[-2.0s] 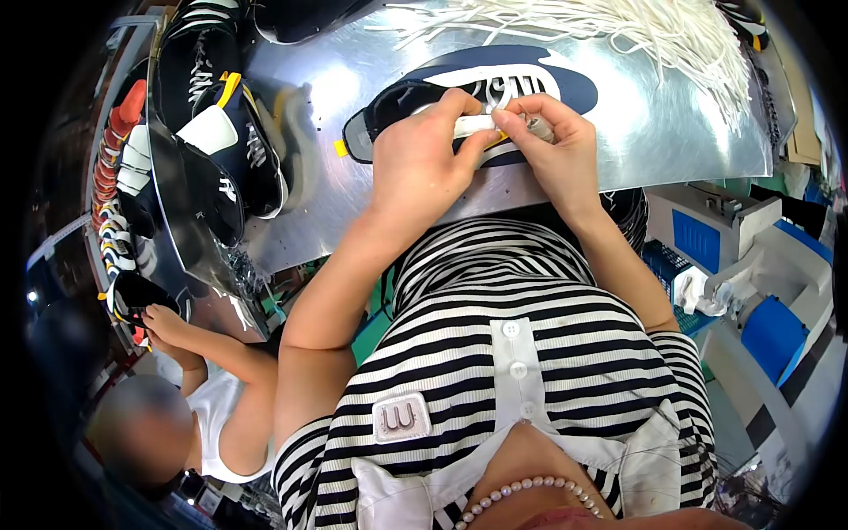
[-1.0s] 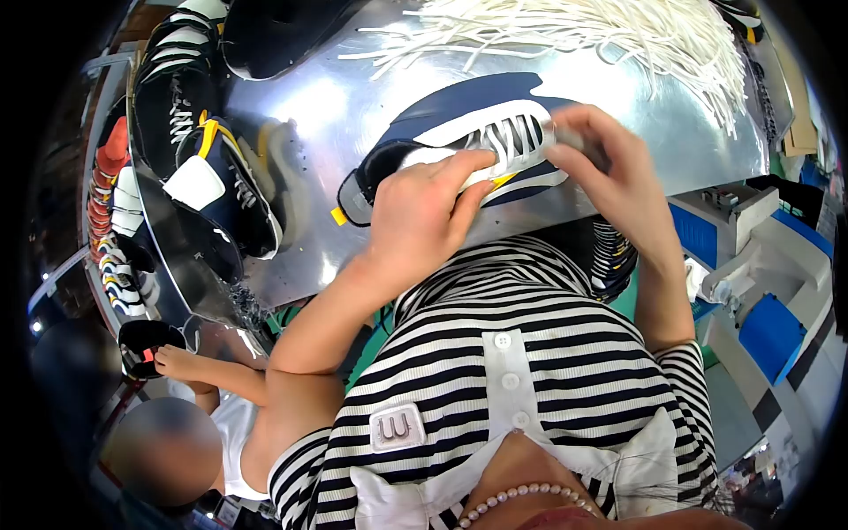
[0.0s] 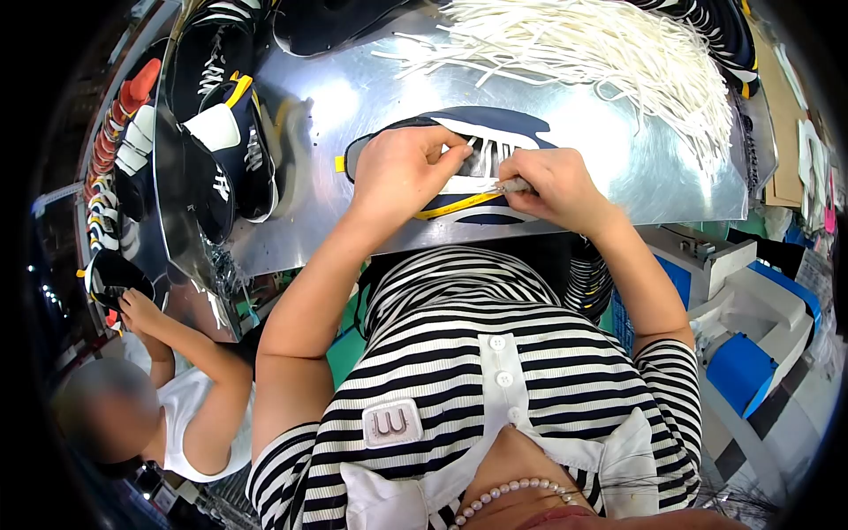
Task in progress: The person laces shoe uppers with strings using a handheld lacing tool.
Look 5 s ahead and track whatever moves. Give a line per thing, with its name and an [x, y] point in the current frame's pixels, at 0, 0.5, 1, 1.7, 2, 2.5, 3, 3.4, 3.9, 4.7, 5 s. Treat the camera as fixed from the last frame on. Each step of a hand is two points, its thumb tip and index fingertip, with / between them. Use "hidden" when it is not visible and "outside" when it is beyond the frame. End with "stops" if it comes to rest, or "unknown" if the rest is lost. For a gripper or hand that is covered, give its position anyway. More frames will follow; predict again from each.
navy and white shoe upper: [464, 164] [462, 164] [462, 154] [146, 227] [213, 191] [161, 211] [190, 243] [231, 187] [190, 169] [180, 187] [209, 128]
small stack of laced shoe uppers: [225, 159] [225, 159] [225, 159] [225, 159] [225, 159] [225, 159] [225, 159] [251, 147] [205, 219] [188, 238] [199, 67]
handheld lacing tool: [511, 185] [532, 138] [547, 142] [495, 131] [358, 110] [363, 111] [365, 115] hidden hidden [343, 207] [440, 118]
white shoelace: [488, 156] [496, 159] [473, 162] [245, 204] [206, 218] [171, 165] [212, 216] [250, 210] [236, 188] [212, 138] [212, 136]
left hand: [463, 151]/[454, 148] [463, 149]/[451, 147] [421, 145]/[411, 118] [149, 310]/[141, 278] [246, 145]/[216, 153] [87, 249]/[90, 233] [113, 268]/[115, 259] [225, 122]/[231, 123] [126, 191]/[148, 152] [115, 230]/[120, 188] [229, 57]/[203, 74]
right hand: [509, 190]/[508, 177] [512, 138]/[515, 131] [532, 142]/[536, 138] [486, 129]/[479, 129] [345, 117]/[347, 116] [349, 116]/[351, 116] [348, 123]/[355, 125] [250, 130]/[267, 105] [232, 196]/[225, 195] [326, 204]/[312, 193] [412, 125]/[421, 117]

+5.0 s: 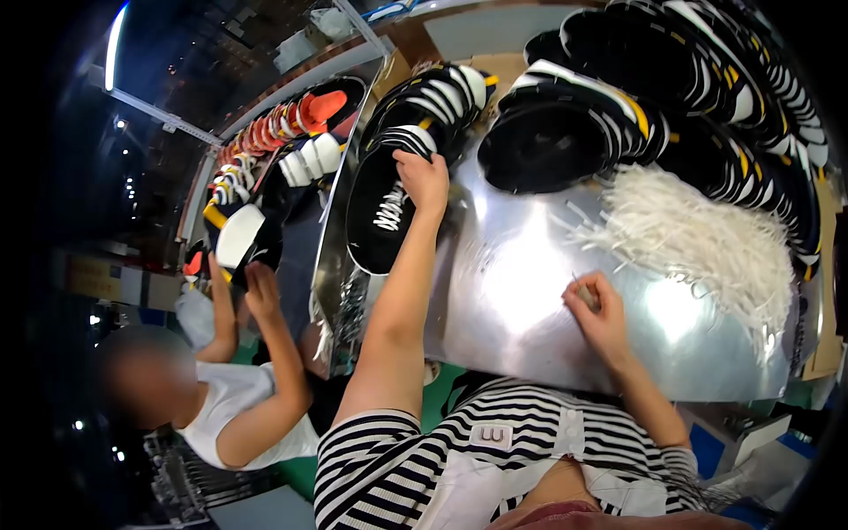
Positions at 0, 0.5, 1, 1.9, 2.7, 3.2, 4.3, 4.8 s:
navy and white shoe upper: [391, 201] [412, 133] stops
small stack of laced shoe uppers: [404, 146] [435, 85] [437, 79] stops
handheld lacing tool: [587, 297] [604, 284] hidden hidden [615, 297] [608, 311] hidden [661, 290]
white shoelace: [391, 209] [412, 135] stops
white shoelace: hidden hidden hidden [778, 474] [592, 360] [591, 375] [583, 351] [589, 344]
left hand: [433, 154]/[405, 154] [463, 92]/[436, 87] [483, 172]/[473, 170] [554, 315]/[562, 295] [583, 277]/[587, 290] [587, 304]/[589, 297] [568, 278]/[574, 284] [567, 303]/[565, 288]
right hand: [567, 295]/[575, 292] [594, 282]/[593, 268] [617, 241]/[619, 236] unknown

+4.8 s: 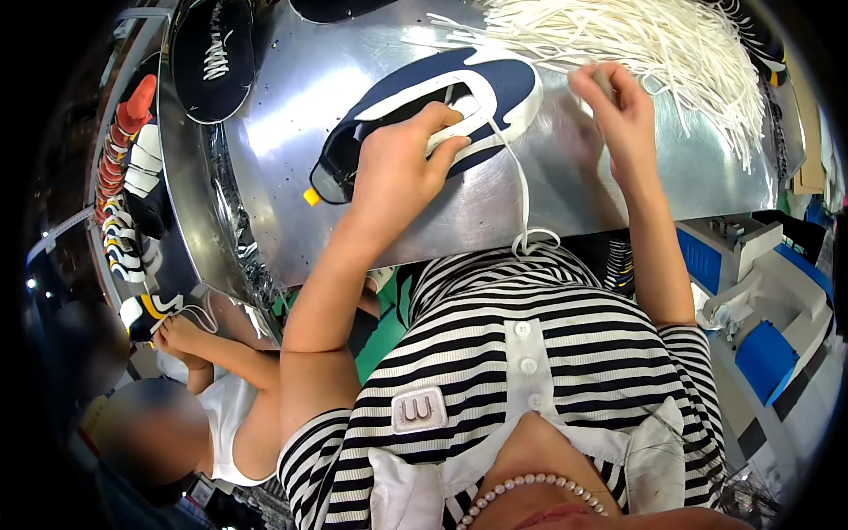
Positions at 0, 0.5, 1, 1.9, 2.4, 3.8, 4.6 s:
navy and white shoe upper: [431, 122] [364, 74] [454, 144] [451, 131] [453, 130] [432, 149] [462, 165]
handheld lacing tool: [603, 85] [575, 247] [607, 193] [553, 134] [553, 135] [576, 131] [594, 144]
white shoelace: [523, 185] [514, 143] [548, 215] [530, 138] [530, 129] [526, 216] [535, 228]
left hand: [466, 141]/[455, 121] [425, 75]/[405, 54] [482, 163]/[475, 141] [493, 124]/[475, 121] [493, 123]/[481, 122] [478, 167]/[475, 164] [473, 169]/[472, 162]
right hand: [564, 85]/[562, 77] [556, 254]/[559, 246] [578, 202]/[568, 184] [545, 125]/[550, 121] [537, 147]/[546, 130] [532, 143]/[558, 98] [556, 147]/[567, 120]

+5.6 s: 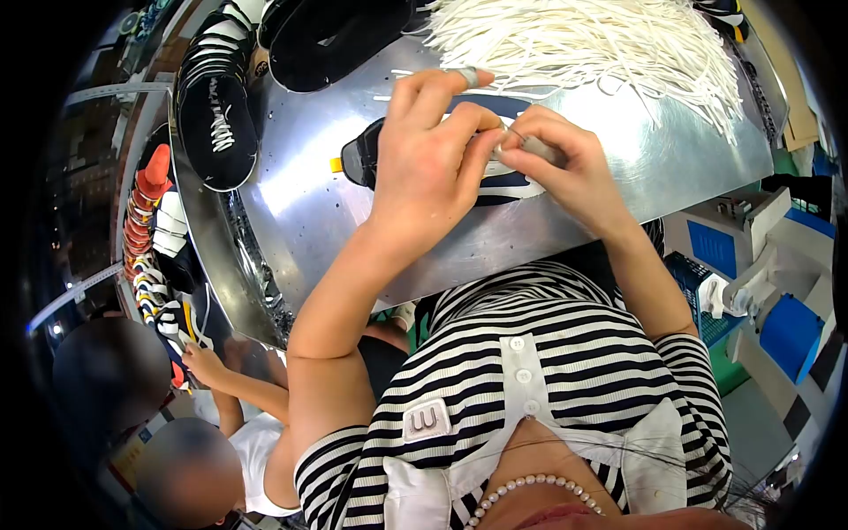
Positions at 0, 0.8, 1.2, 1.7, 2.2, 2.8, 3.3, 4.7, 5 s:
navy and white shoe upper: [457, 148] [465, 168] [469, 170] [466, 170] [468, 174] [471, 174] [472, 173] [493, 183] [480, 176]
handheld lacing tool: [537, 148] [519, 152] [539, 163] hidden hidden hidden hidden hidden hidden
white shoelace: [498, 143] [502, 164] [514, 177] [511, 167] [509, 179] [510, 172] [511, 169] [498, 176] [549, 186]
left hand: [491, 131]/[489, 122] [488, 156]/[480, 149] [488, 161]/[480, 157] [477, 168]/[475, 157] [494, 166]/[485, 152] [493, 159]/[488, 147] [497, 161]/[483, 140] [483, 166]/[473, 146] [406, 194]/[407, 176]
right hand: [505, 159]/[502, 141] [501, 160]/[509, 135] [520, 159]/[526, 157] [532, 117]/[530, 113] [503, 124]/[513, 114] [504, 119]/[511, 114] [504, 123]/[511, 116] [514, 135]/[517, 119] [510, 120]/[519, 112]

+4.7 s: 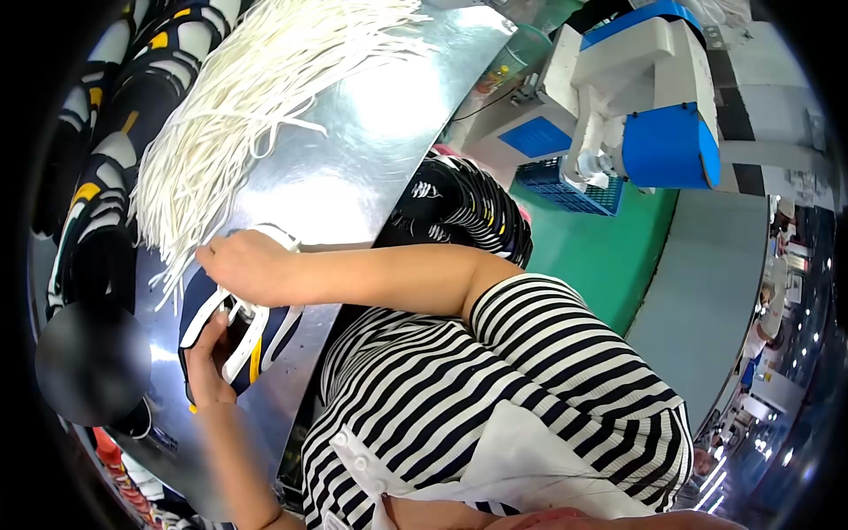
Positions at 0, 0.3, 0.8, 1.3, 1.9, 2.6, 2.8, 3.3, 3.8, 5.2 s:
navy and white shoe upper: [241, 318] [232, 320] [222, 340] [220, 333] [219, 343] [232, 351] [226, 361] [232, 353] [227, 350] [180, 352]
handheld lacing tool: hidden hidden hidden [265, 322] [240, 321] [192, 290] [218, 313] [246, 320] [226, 320] [275, 359]
white shoelace: [242, 307] [220, 329] [231, 313] [234, 299] [232, 336] [221, 343] [235, 339] [250, 335] [239, 343] [223, 335]
left hand: [222, 316]/[212, 302] [162, 416]/[158, 401] [251, 350]/[241, 351] [242, 340]/[224, 341] [257, 349]/[246, 356] [266, 361]/[225, 354] [232, 345]/[206, 337] [233, 340]/[213, 341] [229, 346]/[209, 340] [218, 359]/[192, 363]
right hand: [223, 272]/[216, 256] [214, 262]/[214, 249] [201, 261]/[199, 247] [262, 329]/[264, 318] [238, 339]/[232, 327] [191, 318]/[185, 310] [214, 339]/[208, 325] [240, 331]/[237, 319] [236, 329]/[228, 314] [275, 388]/[275, 383]

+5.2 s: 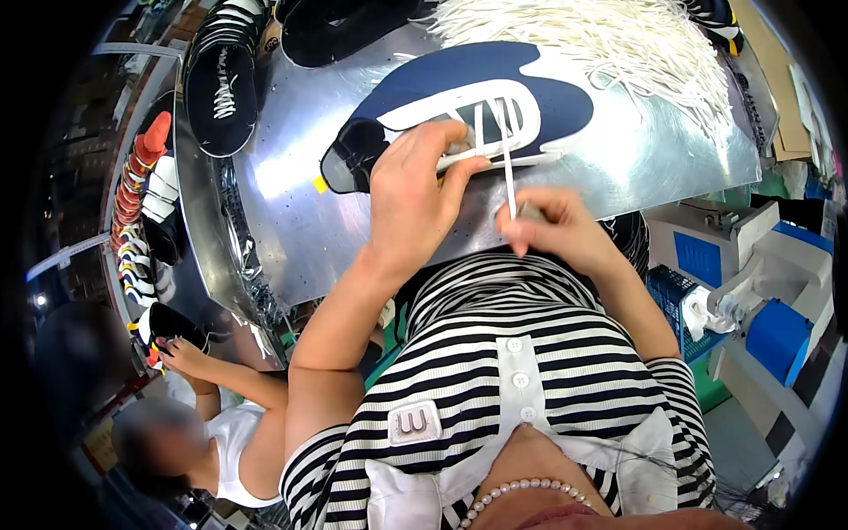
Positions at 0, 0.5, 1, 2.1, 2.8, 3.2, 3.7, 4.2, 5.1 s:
navy and white shoe upper: [457, 117] [443, 145] [454, 144] [463, 149] [438, 169] [447, 161] [456, 166] [445, 167] [442, 168]
handheld lacing tool: [533, 215] [524, 123] [527, 98] [529, 180] [474, 167] [496, 124] [563, 110] [508, 119] hidden
white shoelace: [506, 152] [485, 153] [496, 126] [503, 142] [485, 204] [498, 186] [489, 150] [477, 159] [477, 176]
left hand: [485, 162]/[461, 136] [476, 155]/[468, 144] [492, 164]/[476, 147] [503, 177]/[482, 164] [465, 198]/[462, 192] [477, 192]/[472, 183] [484, 200]/[465, 148] [445, 136]/[444, 128] [463, 167]/[454, 140]
right hand: [503, 233]/[498, 230] [491, 125]/[492, 119] [493, 99]/[499, 91] [520, 178]/[528, 177] [497, 175]/[485, 160] [485, 133]/[480, 122] [525, 123]/[520, 107] [480, 132]/[474, 123] [488, 164]/[490, 155]

